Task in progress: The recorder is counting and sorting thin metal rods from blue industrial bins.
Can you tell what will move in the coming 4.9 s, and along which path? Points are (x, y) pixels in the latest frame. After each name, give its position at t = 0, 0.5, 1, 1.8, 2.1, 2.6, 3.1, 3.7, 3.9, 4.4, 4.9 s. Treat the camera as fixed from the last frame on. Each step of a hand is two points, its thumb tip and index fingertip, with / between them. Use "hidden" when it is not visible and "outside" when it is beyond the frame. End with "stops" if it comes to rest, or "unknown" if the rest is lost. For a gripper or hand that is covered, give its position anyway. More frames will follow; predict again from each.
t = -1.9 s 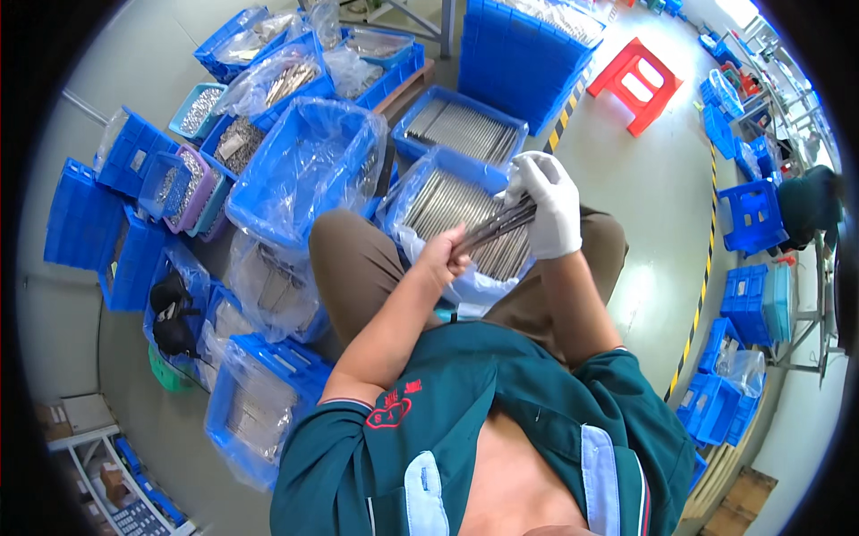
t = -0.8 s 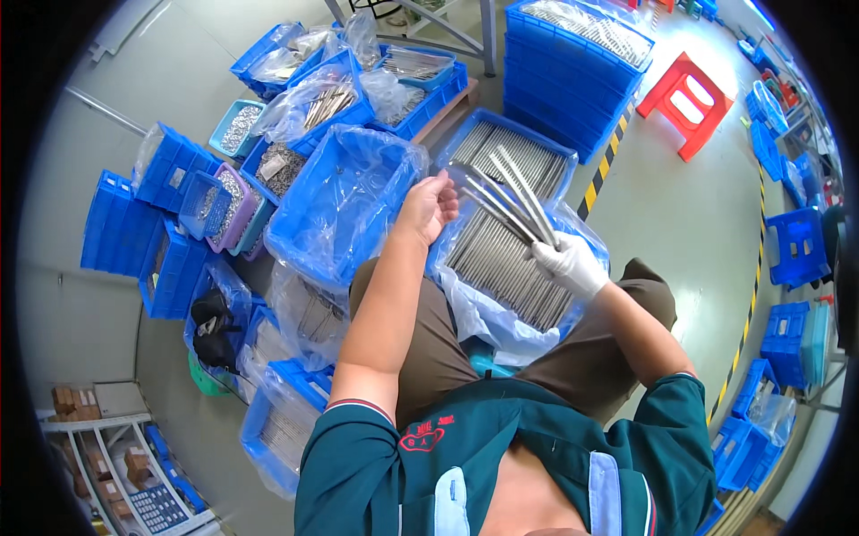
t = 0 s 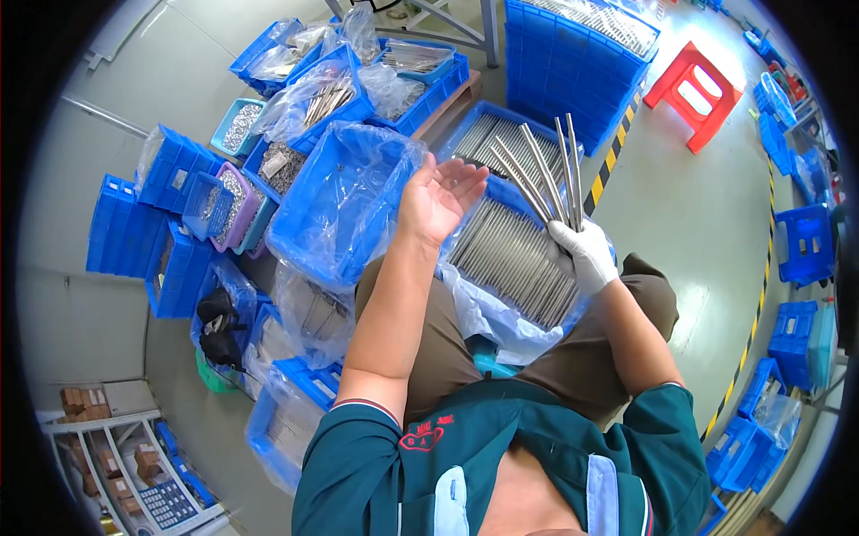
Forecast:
bundle of thin metal rods: (552, 184) (527, 189) (527, 188) (522, 190) (523, 185) (525, 186) (517, 196) stops
left hand: (428, 154)/(458, 163) (421, 151)/(466, 156) (427, 154)/(461, 152) (435, 153)/(454, 148) (456, 157)/(469, 150) (471, 178)/(474, 178) (454, 171)/(456, 168) (454, 170)/(460, 174) (448, 165)/(458, 168) (459, 171)/(468, 172) (450, 169)/(451, 169)
right hand: (553, 224)/(552, 236) (539, 231)/(545, 229) (540, 227)/(547, 225) (539, 227)/(551, 230) (535, 224)/(545, 224) (539, 226)/(547, 226) (534, 235)/(546, 233) stops

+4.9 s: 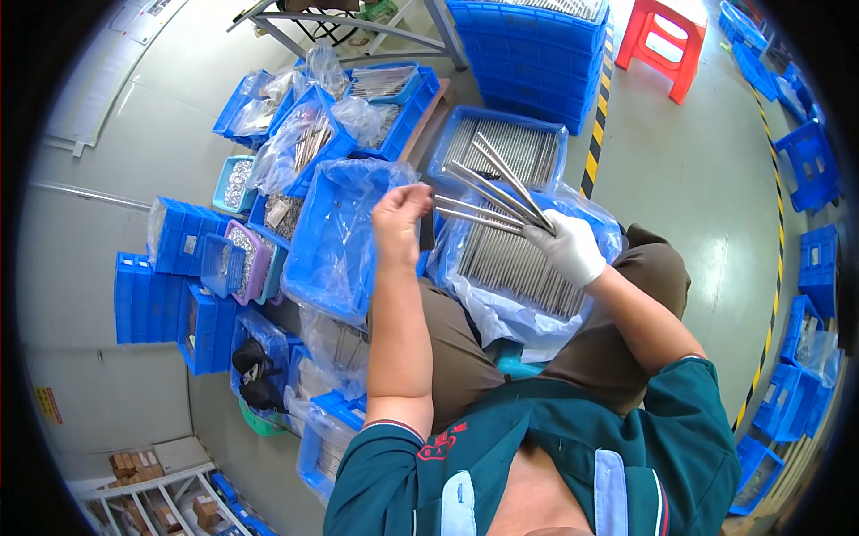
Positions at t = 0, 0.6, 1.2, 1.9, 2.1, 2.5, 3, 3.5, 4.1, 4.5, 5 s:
bundle of thin metal rods: (499, 198) (496, 220) (496, 225) (494, 231) (495, 232) (495, 242) (490, 258) (491, 256) (487, 266) (489, 261) (530, 214)
left hand: (427, 188)/(429, 187) (433, 190)/(439, 190) (419, 191)/(422, 190) (440, 199)/(442, 199) (452, 204)/(452, 200) (415, 185)/(421, 187) (433, 202)/(437, 203) (448, 212)/(451, 209) (435, 207)/(440, 205) (431, 199)/(434, 198) (417, 185)/(424, 190)
right hand: (526, 231)/(537, 227) (522, 248)/(526, 255) (522, 251)/(525, 258) (522, 254)/(522, 251) (522, 254)/(522, 251) (519, 257)/(525, 272) (524, 262)/(535, 292) (522, 267)/(537, 289) (517, 270)/(534, 295) (517, 268)/(535, 292) (530, 231)/(522, 233)

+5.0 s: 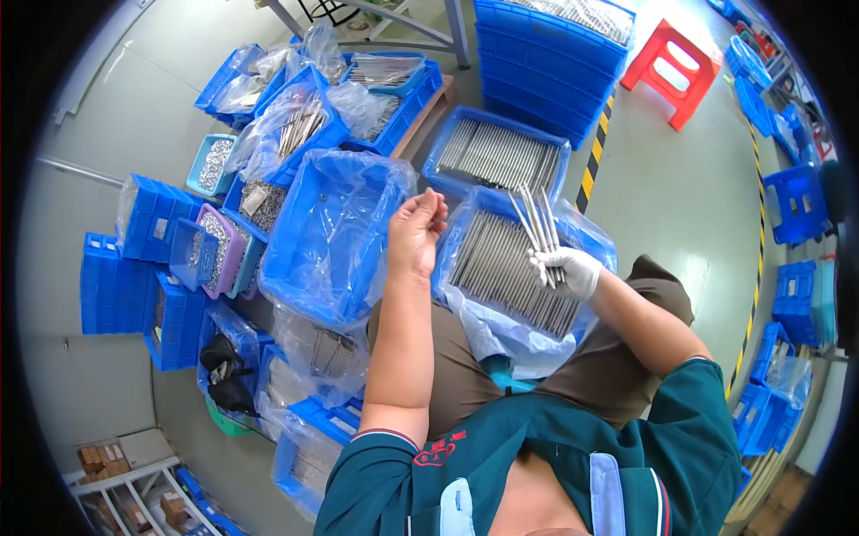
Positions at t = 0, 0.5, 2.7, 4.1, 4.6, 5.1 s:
bundle of thin metal rods: (540, 233) (482, 157) hidden hidden hidden hidden
left hand: (430, 192)/(436, 198) (412, 209)/(425, 216) (410, 203)/(420, 207) (396, 196)/(402, 199) stops
right hand: (538, 251)/(529, 252) (477, 170)/(472, 173) (592, 258)/(596, 253) (561, 289)/(585, 298) (554, 286)/(569, 294) (573, 292)/(580, 294)

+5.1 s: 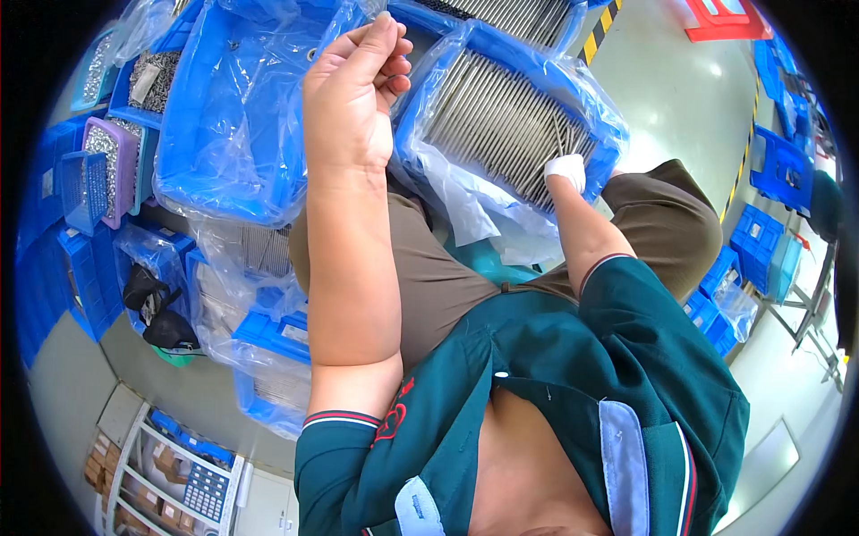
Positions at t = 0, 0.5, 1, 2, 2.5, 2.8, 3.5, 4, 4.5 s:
bundle of thin metal rods: (566, 147) (565, 174) (642, 87) (649, 70) (640, 83) (641, 124) (531, 210) (607, 76) (602, 69)
left hand: (381, 21)/(393, 26) (393, 15)/(402, 23) (484, 61)/(509, 80) (565, 73)/(601, 89) (556, 65)/(586, 76) (517, 41)/(513, 75) (554, 99)/(528, 101) (446, 9)/(461, 36) (501, 17)/(499, 28)
right hand: (561, 161)/(566, 164) (550, 161)/(552, 171) (643, 70)/(618, 82) (613, 114)/(619, 105) (629, 97)/(642, 89) (762, 138)/(743, 139) (552, 264)/(542, 288) (621, 140)/(606, 154) (615, 126)/(608, 122)

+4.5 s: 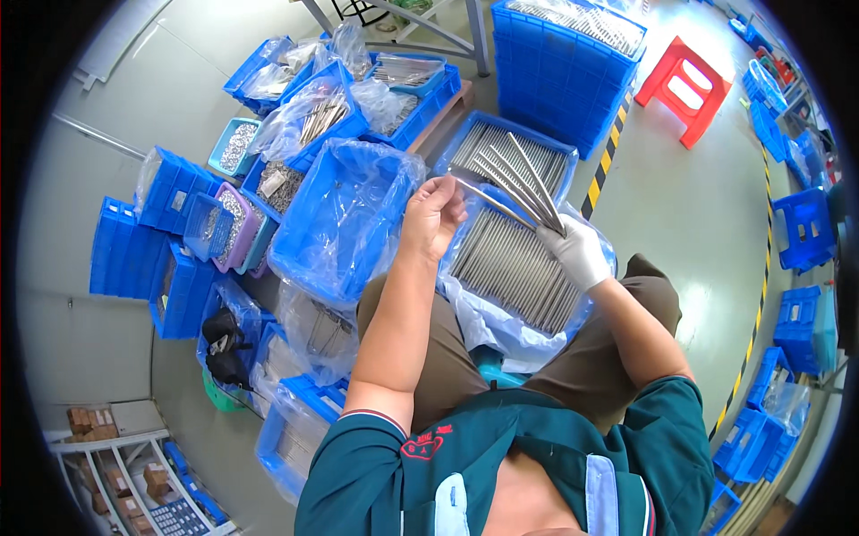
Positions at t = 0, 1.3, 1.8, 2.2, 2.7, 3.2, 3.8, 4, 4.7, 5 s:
bundle of thin metal rods: (525, 194) (514, 221) (513, 225) (508, 230) (505, 233) (502, 242) (494, 255) (494, 258) (517, 200) (499, 170)
left hand: (448, 178)/(451, 185) (454, 188)/(459, 192) (471, 210)/(469, 211) (457, 197)/(457, 197) (461, 206)/(458, 205) (462, 208)/(461, 205) (455, 198)/(455, 199) (458, 206)/(458, 205) (429, 193)/(435, 194) (418, 200)/(429, 205)
right hand: (541, 230)/(543, 231) (539, 250)/(540, 256) (538, 255)/(542, 263) (536, 255)/(541, 268) (533, 255)/(537, 261) (529, 262)/(535, 264) (523, 272)/(528, 275) (523, 275)/(527, 274) (517, 213)/(509, 218) (492, 180)/(486, 183)

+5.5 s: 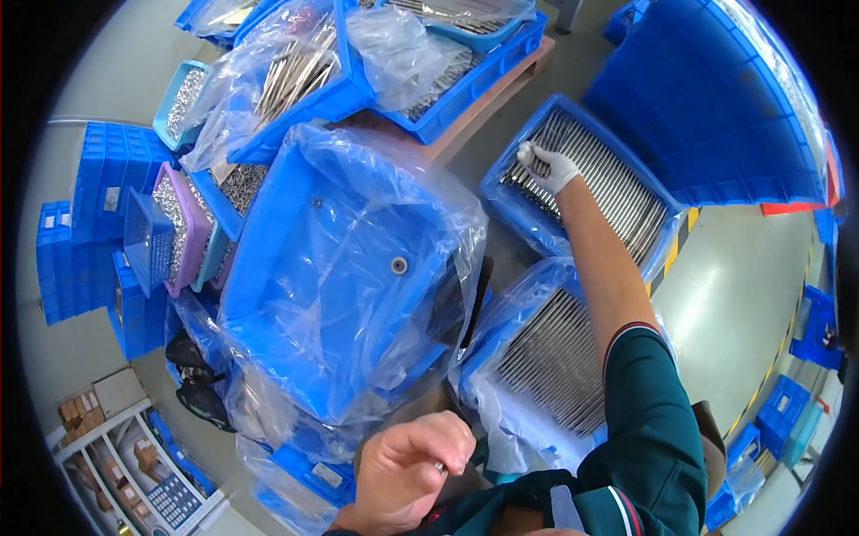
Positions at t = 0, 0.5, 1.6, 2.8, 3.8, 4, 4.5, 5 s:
right hand: (536, 147)/(526, 144) (542, 161)/(548, 172) (530, 161)/(539, 145) (600, 221)/(605, 202) (601, 379)/(609, 380) (599, 368)/(603, 373) (629, 355)/(636, 349) (618, 347)/(628, 339)

